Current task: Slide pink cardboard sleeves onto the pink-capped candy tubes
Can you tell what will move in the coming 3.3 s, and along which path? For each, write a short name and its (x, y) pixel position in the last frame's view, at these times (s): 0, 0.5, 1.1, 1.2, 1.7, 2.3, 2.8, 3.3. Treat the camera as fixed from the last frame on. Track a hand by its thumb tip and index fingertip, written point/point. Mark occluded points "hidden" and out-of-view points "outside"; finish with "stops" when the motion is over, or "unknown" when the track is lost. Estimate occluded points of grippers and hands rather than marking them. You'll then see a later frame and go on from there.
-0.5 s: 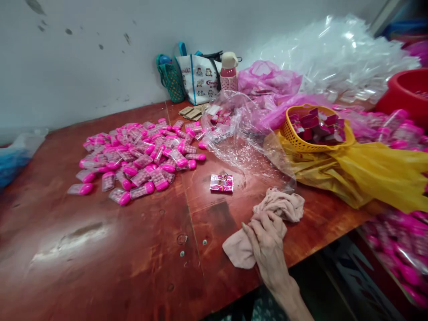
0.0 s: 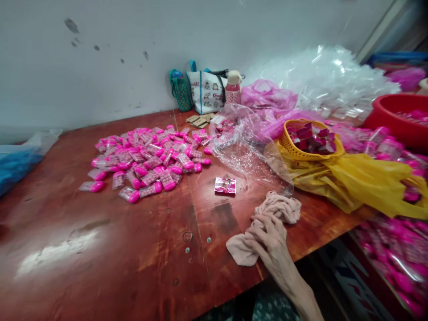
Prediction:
bundle of pink sleeves: (225, 186) (225, 186) (225, 186) (221, 188) (205, 229) (201, 230) (212, 214) (214, 207)
right hand: (250, 237)/(248, 233) (261, 229)/(252, 228) (229, 198)/(229, 186) (225, 195)/(224, 184) (210, 245)/(206, 216) (215, 239)/(205, 232) (228, 222)/(222, 219) (224, 145)/(223, 137)

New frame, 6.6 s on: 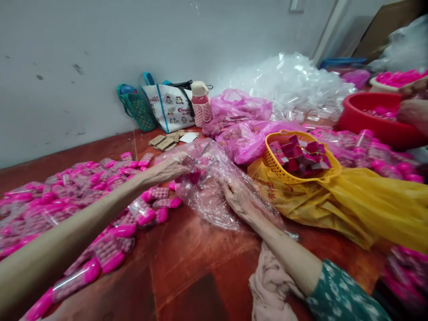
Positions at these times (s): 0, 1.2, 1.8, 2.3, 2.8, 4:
bundle of pink sleeves: hidden (176, 236) (175, 279) (173, 300) outside (183, 314)

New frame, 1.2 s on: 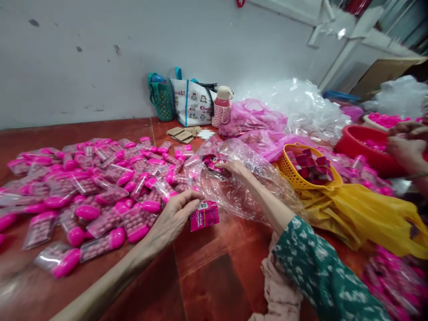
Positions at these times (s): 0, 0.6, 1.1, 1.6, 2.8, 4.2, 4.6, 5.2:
bundle of pink sleeves: (204, 215) (205, 250) (209, 263) (205, 294) (204, 284) stops
bundle of pink sleeves: hidden hidden hidden hidden hidden hidden (228, 155) (219, 224)
left hand: (201, 201)/(205, 202) (201, 235)/(206, 233) (199, 253)/(200, 242) outside/(211, 304) (195, 312)/(200, 285) unknown
right hand: (218, 161)/(218, 159) (220, 162)/(220, 159) (223, 185)/(221, 192) (216, 317)/(213, 309) unknown

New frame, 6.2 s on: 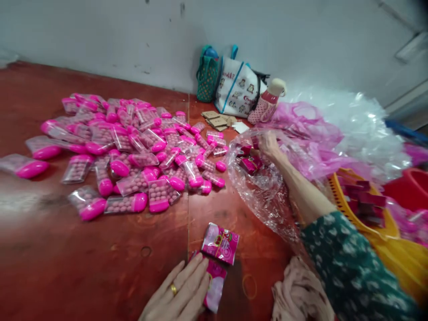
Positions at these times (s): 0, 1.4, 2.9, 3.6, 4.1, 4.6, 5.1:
bundle of pink sleeves: (213, 284) (213, 284) (203, 292) (210, 296) outside outside outside
bundle of pink sleeves: hidden (183, 283) (195, 277) (202, 275) (203, 271) (203, 280) (200, 276)
left hand: (194, 300)/(211, 280) (177, 273)/(181, 275) (183, 275)/(183, 270) (183, 281)/(181, 270) (186, 284)/(184, 272) (188, 280)/(189, 265) (192, 283)/(193, 269)

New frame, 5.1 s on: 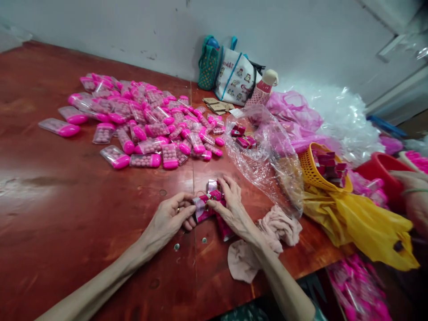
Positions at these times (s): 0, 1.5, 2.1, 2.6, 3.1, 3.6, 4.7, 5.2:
bundle of pink sleeves: (215, 190) (223, 189) (243, 156) (250, 135) (245, 137) stops
bundle of pink sleeves: (203, 208) (221, 197) (235, 162) (246, 141) stops
left hand: (198, 206)/(197, 203) (224, 204)/(229, 189) (251, 163)/(247, 150) (248, 146)/(259, 143) (201, 199)/(202, 185) (220, 176)/(219, 181) (228, 216)/(225, 204) (224, 215)/(224, 208)
right hand: (211, 202)/(218, 180) (231, 241)/(232, 238) (242, 240)/(237, 236) unknown

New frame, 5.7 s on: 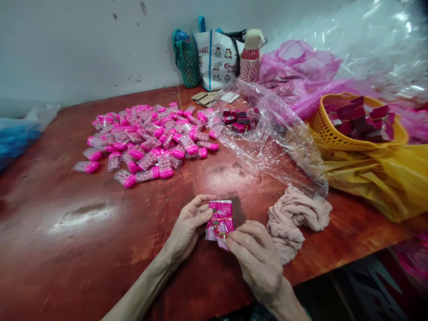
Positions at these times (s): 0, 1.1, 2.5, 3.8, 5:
bundle of pink sleeves: (220, 218) (209, 203) stops
single pink sleeve: hidden (212, 227) (255, 249) (236, 234) (223, 219)
left hand: (216, 210)/(216, 201) (214, 222)/(217, 220) (257, 237)/(259, 241) (237, 221)/(239, 226) (211, 214)/(210, 209)
right hand: (233, 245)/(224, 244) (229, 245)/(215, 236) (269, 245)/(262, 245) (247, 229)/(245, 250) (231, 222)/(229, 227)

